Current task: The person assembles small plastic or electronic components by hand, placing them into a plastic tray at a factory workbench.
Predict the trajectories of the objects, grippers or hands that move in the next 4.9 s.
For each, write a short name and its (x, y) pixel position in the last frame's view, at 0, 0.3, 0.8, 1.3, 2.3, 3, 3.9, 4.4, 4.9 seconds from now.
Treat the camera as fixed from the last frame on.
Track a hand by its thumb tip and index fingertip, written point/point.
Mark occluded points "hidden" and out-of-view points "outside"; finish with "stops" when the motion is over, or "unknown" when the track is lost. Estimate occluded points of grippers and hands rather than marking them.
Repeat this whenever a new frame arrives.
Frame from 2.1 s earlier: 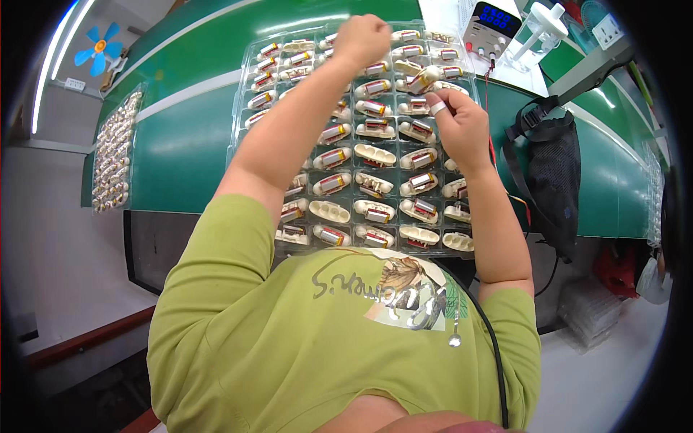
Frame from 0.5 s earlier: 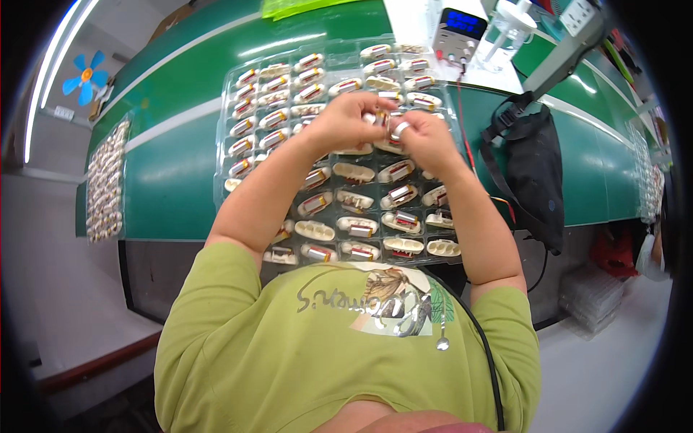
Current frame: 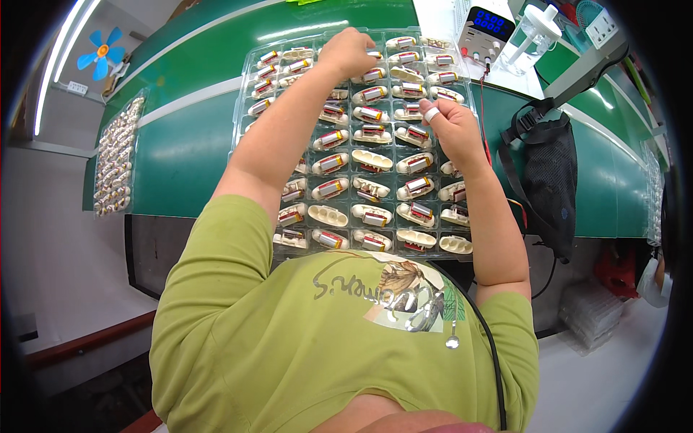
cream battery module: (395, 104) (397, 102) (406, 107) (410, 102) (415, 90) (408, 104) (382, 62) (369, 44) (369, 44)
cream battery module: (334, 47) (334, 47) (334, 47) (334, 47) (339, 31) (397, 99) (373, 67) (403, 104) hidden
left hand: (378, 59)/(375, 48) (403, 57)/(423, 80) (415, 65)/(431, 87) (420, 68)/(432, 91) (345, 42)/(339, 34) (416, 121)/(423, 98) (386, 32)/(395, 52) (408, 60)/(430, 87) (432, 76)/(432, 98)
right hand: (424, 104)/(428, 125) (417, 106)/(418, 118) (413, 111)/(416, 122) (413, 114)/(417, 124) (424, 108)/(428, 105) (416, 110)/(414, 122) (426, 102)/(423, 119) (413, 113)/(416, 122) (413, 121)/(414, 122)

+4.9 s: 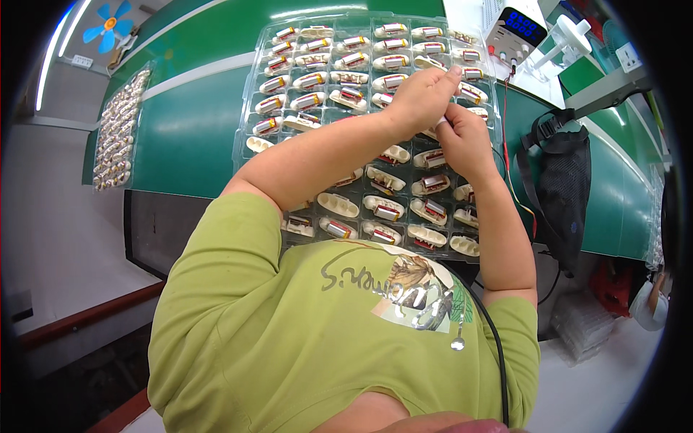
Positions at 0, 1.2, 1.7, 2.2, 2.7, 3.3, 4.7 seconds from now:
cream battery module: hidden (433, 98) (404, 61) (358, 27) stops
cream battery module: (352, 43) (417, 93) (418, 93) (419, 93) (420, 93) hidden (429, 100)
cream battery module: (352, 61) (352, 61) (352, 61) (352, 61) (352, 61) (352, 61) (412, 99)
red and black test cable: (506, 155) (508, 153) (509, 101) (507, 148) (506, 153) stops
left hand: (457, 70)/(454, 92) (431, 111)/(444, 90) (406, 75)/(408, 54) (362, 25)/(359, 15) (424, 51)/(448, 79) (456, 82)/(449, 96) (429, 119)/(441, 94)
right hand: (433, 114)/(433, 115) (441, 102)/(438, 113) (459, 99)/(451, 110) (449, 98)/(449, 117) (433, 104)/(431, 114) (431, 114)/(432, 115) (437, 105)/(434, 117)

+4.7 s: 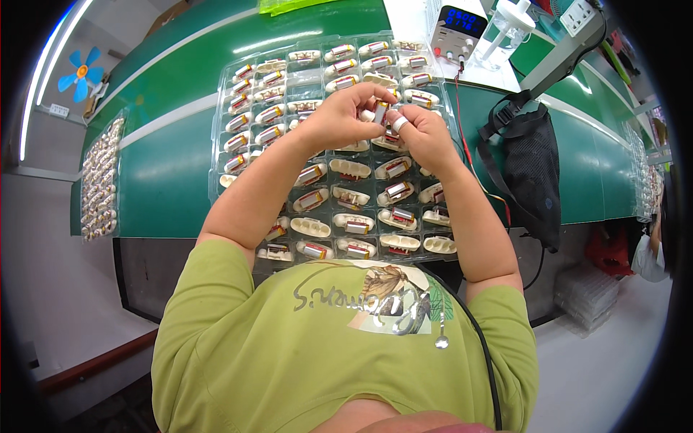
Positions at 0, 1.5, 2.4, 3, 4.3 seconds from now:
cream battery module: (381, 113) (305, 71) stops
cream battery module: (366, 115) (371, 113) (383, 104) (392, 98) (376, 118)
cream battery module: (304, 106) (304, 106) (304, 106) (315, 73) (363, 117)
left hand: (385, 130)/(393, 104) (374, 69)/(396, 91) (404, 95)/(399, 114) (318, 81)/(313, 80) (381, 136)/(389, 109)
right hand: (391, 116)/(391, 128) (383, 119)/(384, 127) (384, 128)/(386, 133) (405, 109)/(407, 102) (385, 126)/(385, 134)

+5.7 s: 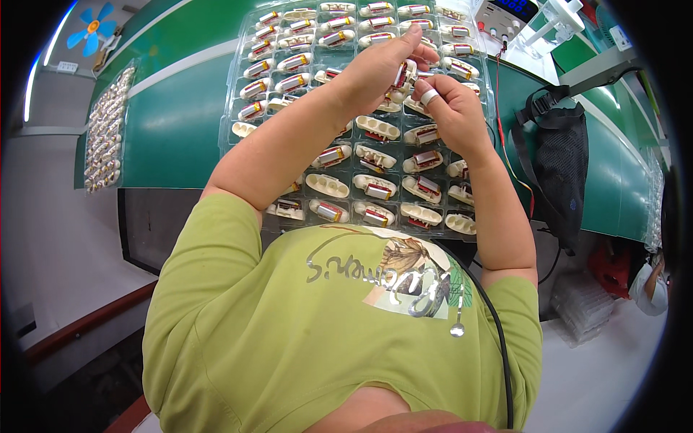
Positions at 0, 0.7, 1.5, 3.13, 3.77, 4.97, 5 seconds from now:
cream battery module: (405, 77) (417, 73) (422, 72) (432, 60) (420, 64) (342, 54) (342, 54)
red and black test cable: (500, 130) (499, 121) (498, 103) (502, 129) (501, 129) (497, 156) (497, 156)
left hand: (411, 29)/(438, 60) (389, 20)/(428, 51) (389, 30)/(415, 58) (404, 39)/(418, 59) (402, 50)/(415, 52) (336, 55)/(339, 43) (338, 56)/(341, 43)
right hand: (418, 87)/(415, 96) (431, 82)/(426, 95) (442, 75)/(433, 89) (435, 81)/(427, 83) (430, 84)/(433, 83) (546, 118)/(525, 117) (539, 128)/(518, 128)

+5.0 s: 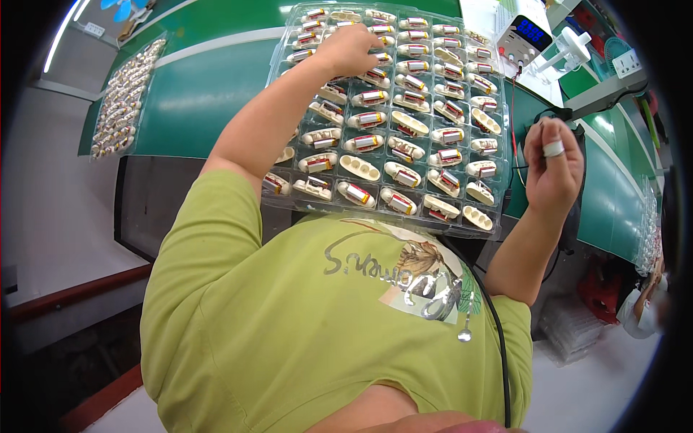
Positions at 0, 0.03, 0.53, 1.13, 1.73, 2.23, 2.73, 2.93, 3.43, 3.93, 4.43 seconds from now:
cream battery module: (375, 77) (375, 77) (397, 94) (410, 153) (415, 159) (441, 154) (428, 152) (421, 158) (415, 165) (412, 116) (378, 75)
left hand: (374, 59)/(376, 49) (376, 60)/(379, 49) (398, 95)/(389, 96) (405, 138)/(413, 140) (412, 150)/(416, 145) (393, 131)/(393, 120) (420, 179)/(436, 136) (414, 181)/(427, 147) (410, 182)/(421, 156) (411, 126)/(409, 108) (370, 77)/(374, 67)
right hand: (554, 123)/(537, 122) (548, 130)/(531, 130) (457, 161)/(450, 167) (428, 162)/(425, 175) (426, 168)/(427, 178) (452, 165)/(457, 160) (439, 165)/(443, 172) (429, 169)/(432, 179) (418, 176)/(418, 184) (447, 161)/(440, 175) (443, 164)/(437, 179)

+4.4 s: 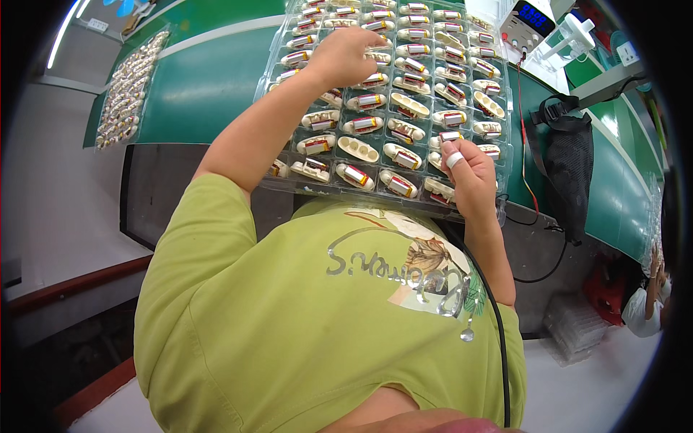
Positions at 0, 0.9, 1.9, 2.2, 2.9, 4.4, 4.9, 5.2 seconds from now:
cream battery module: (371, 80) (410, 133) (437, 136) (428, 133) (398, 113) (369, 82) stops
cream battery module: (366, 102) hidden (367, 84) (378, 118) (384, 114) hidden (444, 135) (431, 142)
left hand: (369, 60)/(374, 51) (405, 127)/(414, 118) (364, 98)/(359, 88) (378, 115)/(395, 95) (397, 133)/(400, 109) (451, 138)/(444, 138) (374, 81)/(368, 65) (365, 126)/(356, 113)
right hand: (444, 146)/(438, 162) (428, 142)/(424, 155) (446, 150)/(454, 145) (440, 146)/(442, 155) (440, 155)/(437, 164) (418, 158)/(417, 162) (449, 149)/(454, 143) (449, 148)/(451, 140)

